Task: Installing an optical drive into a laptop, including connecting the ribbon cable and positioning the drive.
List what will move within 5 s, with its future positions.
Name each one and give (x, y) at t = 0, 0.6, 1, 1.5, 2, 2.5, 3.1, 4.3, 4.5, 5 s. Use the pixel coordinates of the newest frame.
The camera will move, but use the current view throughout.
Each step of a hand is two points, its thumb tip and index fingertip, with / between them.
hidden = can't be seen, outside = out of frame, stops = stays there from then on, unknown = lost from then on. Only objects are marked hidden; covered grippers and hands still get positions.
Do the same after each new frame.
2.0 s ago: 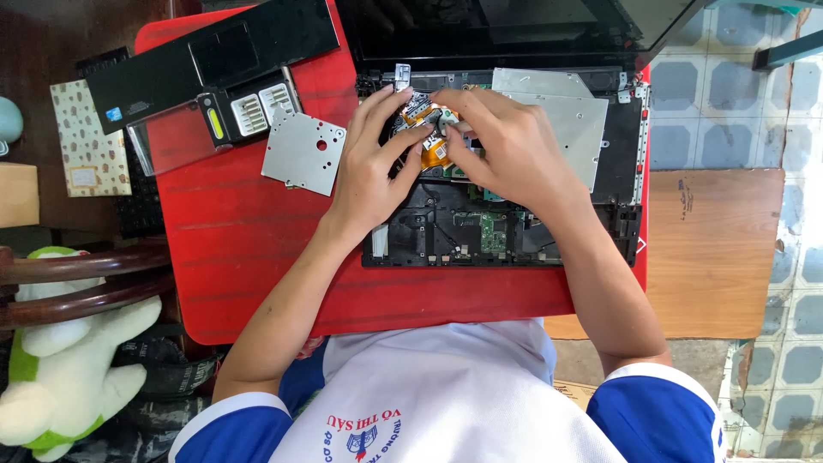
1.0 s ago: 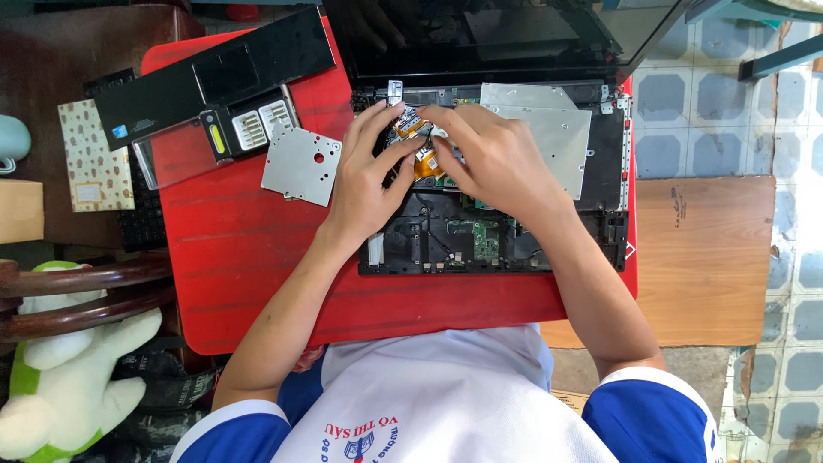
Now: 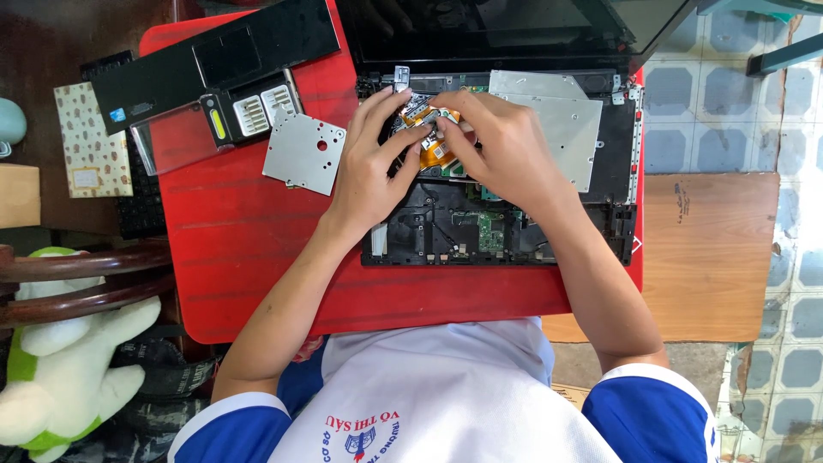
left hand: (416, 140)/(428, 129) (415, 137)/(416, 102) stops
right hand: (444, 120)/(430, 105) (442, 118)/(438, 104) (445, 122)/(433, 103) (440, 144)/(420, 124) (442, 133)/(427, 125) (442, 143)/(419, 130) (440, 141)/(421, 124) (439, 135)/(420, 107) (444, 139)/(422, 109) (446, 137)/(423, 111)

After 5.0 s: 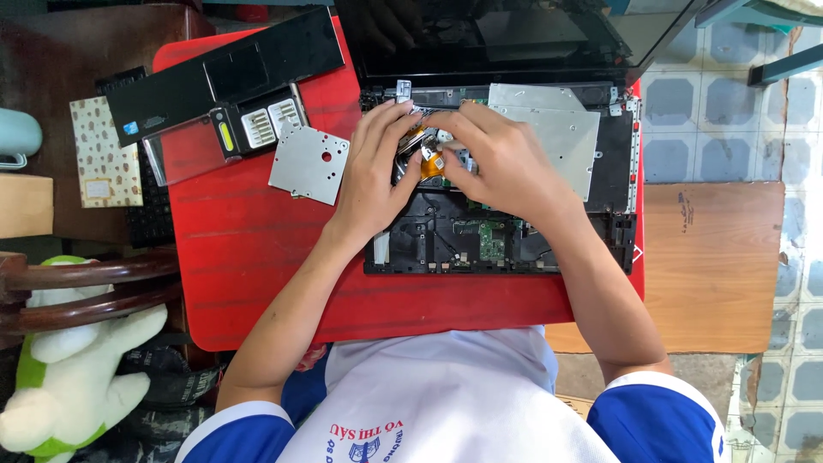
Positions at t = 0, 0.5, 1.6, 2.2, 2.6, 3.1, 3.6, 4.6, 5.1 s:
left hand: (418, 150)/(421, 116) (418, 152)/(421, 116) (419, 150)/(422, 116) (419, 150)/(422, 117) (421, 151)/(426, 125) (419, 149)/(428, 122) (414, 147)/(427, 132) (415, 150)/(427, 136) (426, 156)/(429, 142)
right hand: (446, 148)/(424, 123) (440, 148)/(424, 137) (449, 135)/(433, 111) (443, 129)/(428, 113) (443, 133)/(435, 132) (439, 133)/(440, 119) (451, 134)/(438, 111) (441, 140)/(430, 117) (433, 140)/(427, 116)

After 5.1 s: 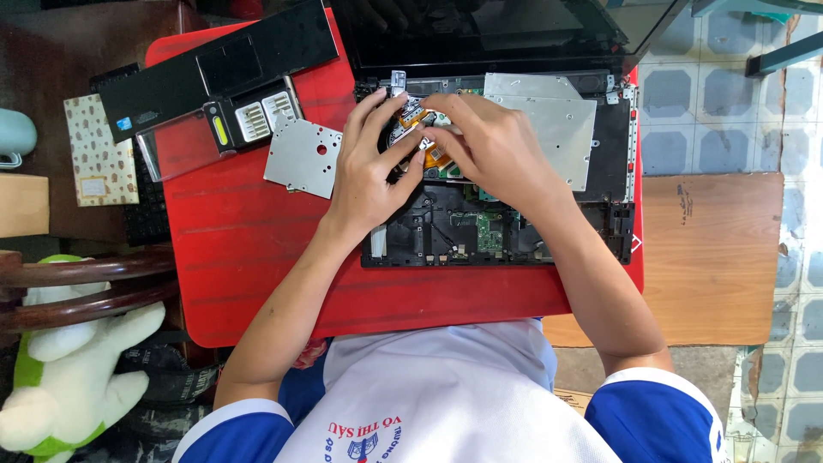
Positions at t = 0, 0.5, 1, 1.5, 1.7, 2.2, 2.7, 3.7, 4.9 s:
right hand: (427, 130)/(421, 105) (431, 122)/(432, 114) (435, 130)/(417, 109) (434, 131)/(413, 106) (438, 136)/(416, 109) (434, 129)/(415, 110) (432, 130)/(421, 120) (435, 127)/(426, 123) (432, 127)/(423, 115)

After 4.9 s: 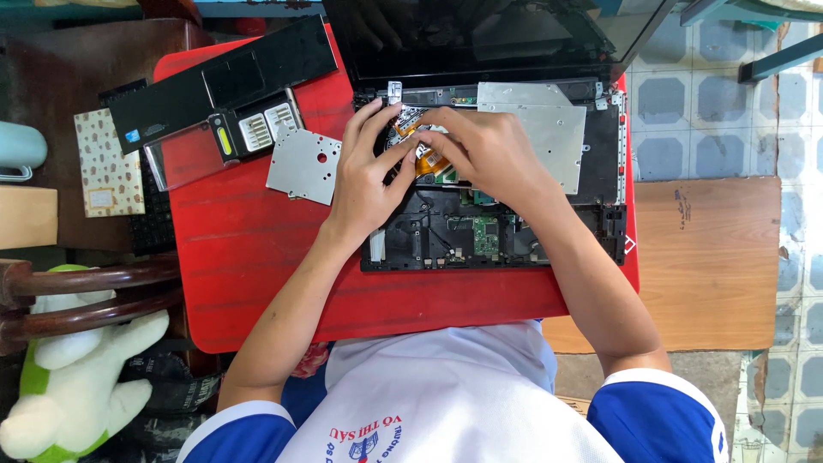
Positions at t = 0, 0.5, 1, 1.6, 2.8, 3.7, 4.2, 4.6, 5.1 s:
small silver screwdriver: (438, 130) (438, 138) (443, 139) (447, 142) (443, 141) (454, 116) (448, 123) (445, 125) (433, 121)
left hand: (413, 148)/(418, 139) (412, 147)/(419, 138) (408, 177)/(427, 165) (406, 316)/(447, 305) (395, 140)/(397, 124) (402, 145)/(403, 125) (402, 145)/(407, 126) stops
right hand: (426, 135)/(418, 124) (428, 141)/(407, 115) (440, 139)/(416, 119) (438, 144)/(414, 120) (436, 144)/(415, 118) (437, 116)/(429, 89) (432, 119)/(423, 96) (430, 122)/(421, 101) (430, 123)/(418, 109)

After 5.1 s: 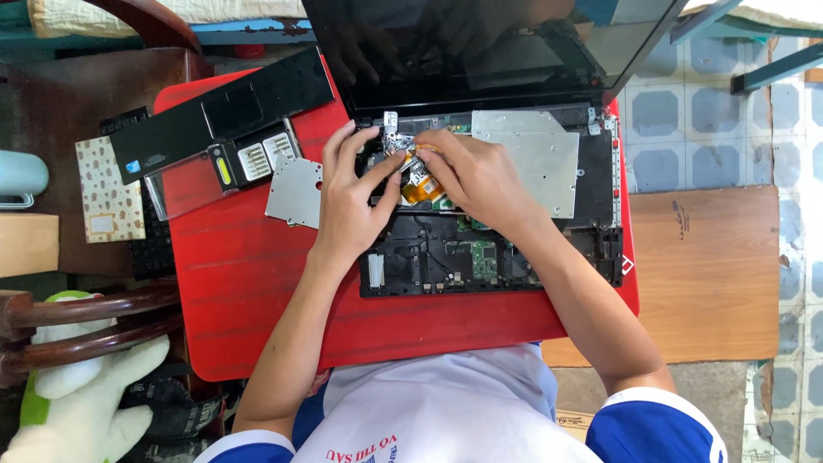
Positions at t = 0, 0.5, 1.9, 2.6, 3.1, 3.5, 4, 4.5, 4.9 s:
small silver screwdriver: (427, 149) (431, 155) (434, 154) (434, 157) (439, 148) (480, 140) (479, 144) (477, 140) (479, 137)
right hand: (425, 150)/(412, 137) (425, 156)/(413, 137) (424, 153)/(412, 138) (420, 158)/(411, 140) (431, 152)/(414, 133) (467, 134)/(459, 106) (467, 137)/(455, 114) (464, 134)/(457, 110) (461, 126)/(460, 105)

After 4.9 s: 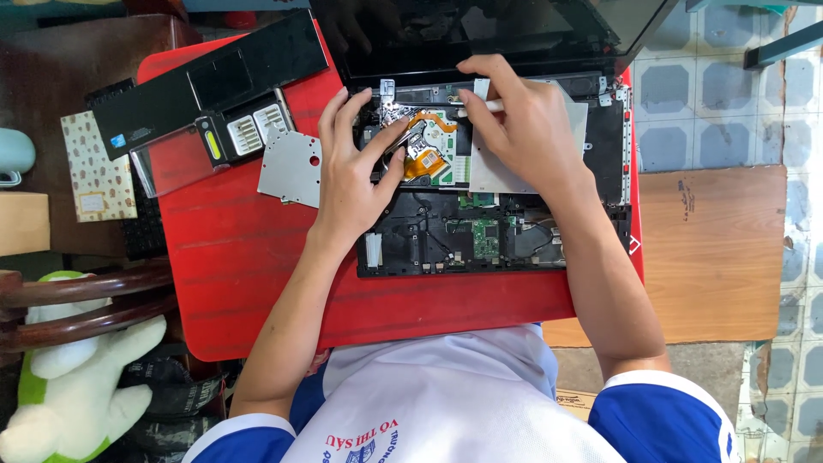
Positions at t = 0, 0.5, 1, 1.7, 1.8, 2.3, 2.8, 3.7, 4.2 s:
right hand: (463, 93)/(463, 70) (469, 106)/(457, 64) (469, 109)/(453, 87) (467, 100)/(456, 78) (464, 105)/(454, 77) (457, 103)/(458, 90) (464, 111)/(451, 79) (463, 105)/(453, 78) (467, 117)/(449, 79)

